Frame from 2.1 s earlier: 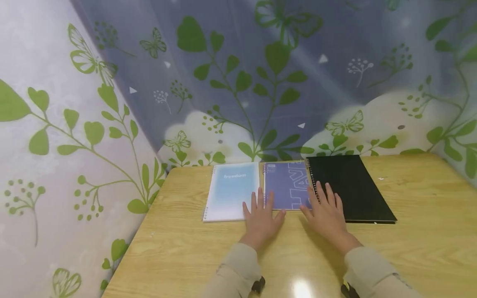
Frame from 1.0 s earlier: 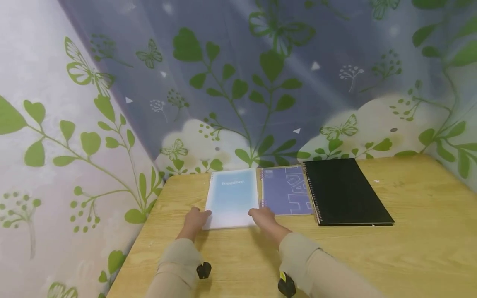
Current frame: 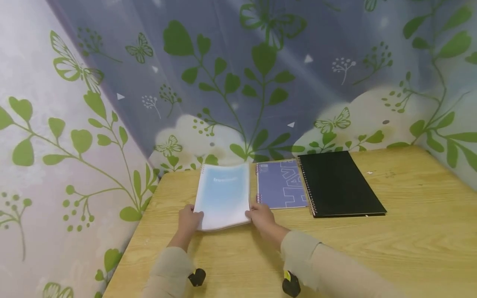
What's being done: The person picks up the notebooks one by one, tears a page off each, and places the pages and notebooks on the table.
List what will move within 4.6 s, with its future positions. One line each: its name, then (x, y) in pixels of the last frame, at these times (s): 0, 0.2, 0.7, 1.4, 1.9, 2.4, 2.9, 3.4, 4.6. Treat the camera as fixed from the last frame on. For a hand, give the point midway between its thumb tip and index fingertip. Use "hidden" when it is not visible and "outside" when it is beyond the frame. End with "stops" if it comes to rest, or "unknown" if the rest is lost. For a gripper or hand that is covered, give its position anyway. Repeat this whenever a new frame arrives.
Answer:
light blue "freedom" spiral notebook: (223, 196) (219, 201) (219, 221) stops
left hand: (200, 208) (193, 213) (192, 233) (197, 232) (223, 236) (209, 220) (171, 217) (129, 231) unknown
right hand: (249, 211) (244, 221) (245, 244) (248, 242) (244, 225) (233, 231) (238, 238) stops

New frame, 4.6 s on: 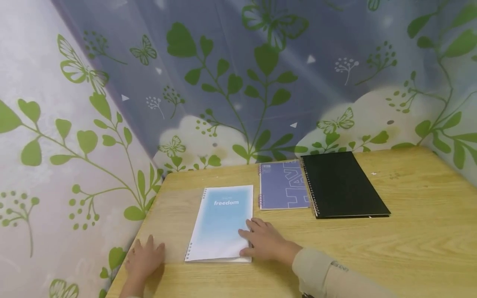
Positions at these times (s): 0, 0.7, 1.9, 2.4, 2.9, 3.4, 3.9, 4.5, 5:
light blue "freedom" spiral notebook: (221, 223) (221, 220) (197, 222) stops
right hand: (239, 236) (228, 226) (242, 234) (242, 234) (242, 234) (246, 201) (244, 192) (239, 195) (240, 188)

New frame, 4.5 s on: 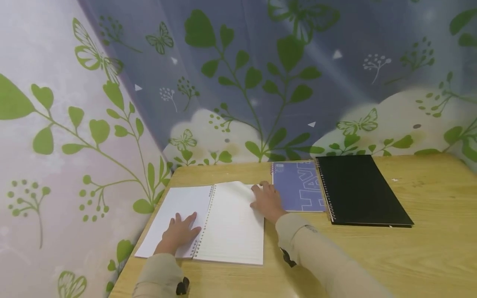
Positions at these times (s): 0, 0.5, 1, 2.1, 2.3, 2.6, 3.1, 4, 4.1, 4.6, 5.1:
left hand: (199, 218) (205, 197) (208, 198) (208, 197) (208, 197) (208, 197) (208, 197) (209, 198) (209, 198) (209, 196) (203, 203)
right hand: (251, 194) (251, 187) (257, 192) (255, 198) (256, 198) (256, 199) (256, 199) (257, 200) (258, 201) (253, 205) (255, 225)

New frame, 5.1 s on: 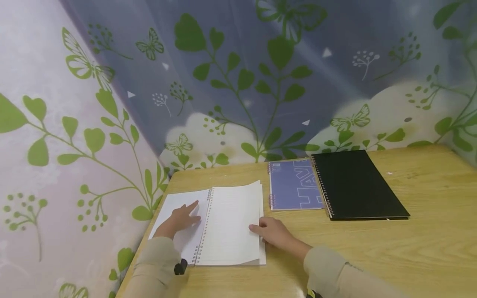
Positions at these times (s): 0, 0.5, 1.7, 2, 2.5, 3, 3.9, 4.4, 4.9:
white lined notebook page: (233, 224) (233, 224) (235, 225) (235, 225) (235, 224) (237, 226) (236, 229) (239, 228) (246, 217)
left hand: (202, 206) (202, 223) stops
right hand: (254, 225) (259, 229) (261, 240) (261, 240) (262, 241) (262, 244) (267, 244) (267, 235) (271, 217)

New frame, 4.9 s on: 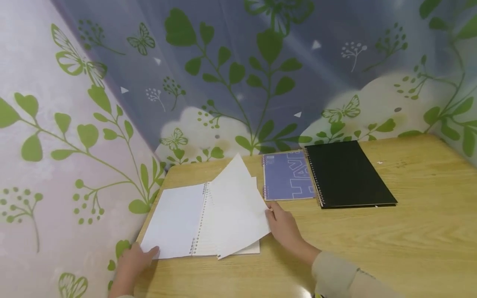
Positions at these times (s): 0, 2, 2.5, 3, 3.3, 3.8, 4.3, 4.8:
light blue "freedom" spiral notebook: (200, 219) (203, 218) (201, 216) (210, 215) (219, 216) (227, 211) (229, 215) (224, 213)
white lined notebook page: (238, 208) (428, 165) stops
left hand: (154, 239) (156, 226) (152, 222) (168, 213) (183, 211) (225, 221) (242, 233) (241, 232)
right hand: (264, 207) (459, 187) unknown

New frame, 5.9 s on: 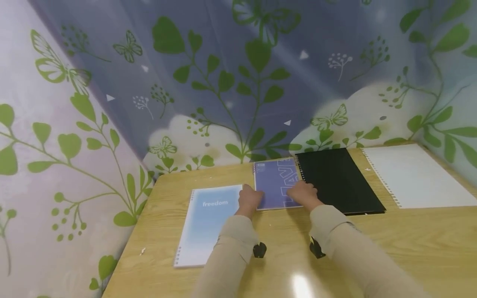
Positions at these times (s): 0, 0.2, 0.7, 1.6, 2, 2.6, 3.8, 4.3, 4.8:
purple spiral notebook: (278, 183) (277, 183) (276, 176) (279, 221) (279, 223) (280, 222) (262, 221) (254, 224) (253, 225)
left hand: (255, 190) (261, 191) (259, 183) (260, 230) (262, 229) (260, 221) (238, 197) (216, 202) (213, 210)
right hand: (292, 191) (291, 191) (292, 183) (299, 222) (301, 227) (298, 220) (244, 245) (286, 213) (292, 210)

